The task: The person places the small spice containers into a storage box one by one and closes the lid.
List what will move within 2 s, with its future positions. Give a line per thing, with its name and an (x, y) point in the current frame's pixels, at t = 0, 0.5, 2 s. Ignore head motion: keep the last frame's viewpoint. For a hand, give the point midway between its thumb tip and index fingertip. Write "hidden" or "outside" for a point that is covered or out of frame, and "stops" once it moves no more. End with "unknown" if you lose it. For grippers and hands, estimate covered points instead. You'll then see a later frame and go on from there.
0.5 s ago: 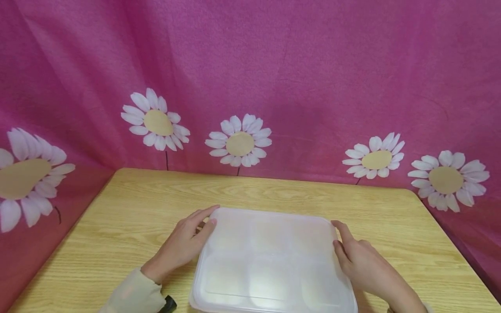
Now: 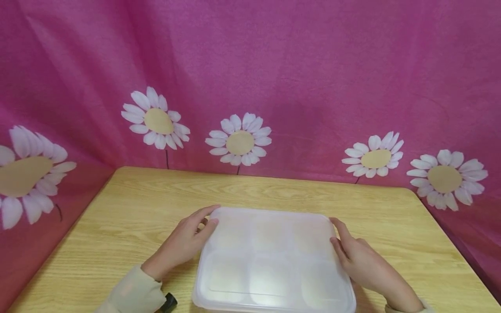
left hand: (225, 210) (222, 209) (245, 241)
right hand: (328, 227) (326, 226) (314, 233)

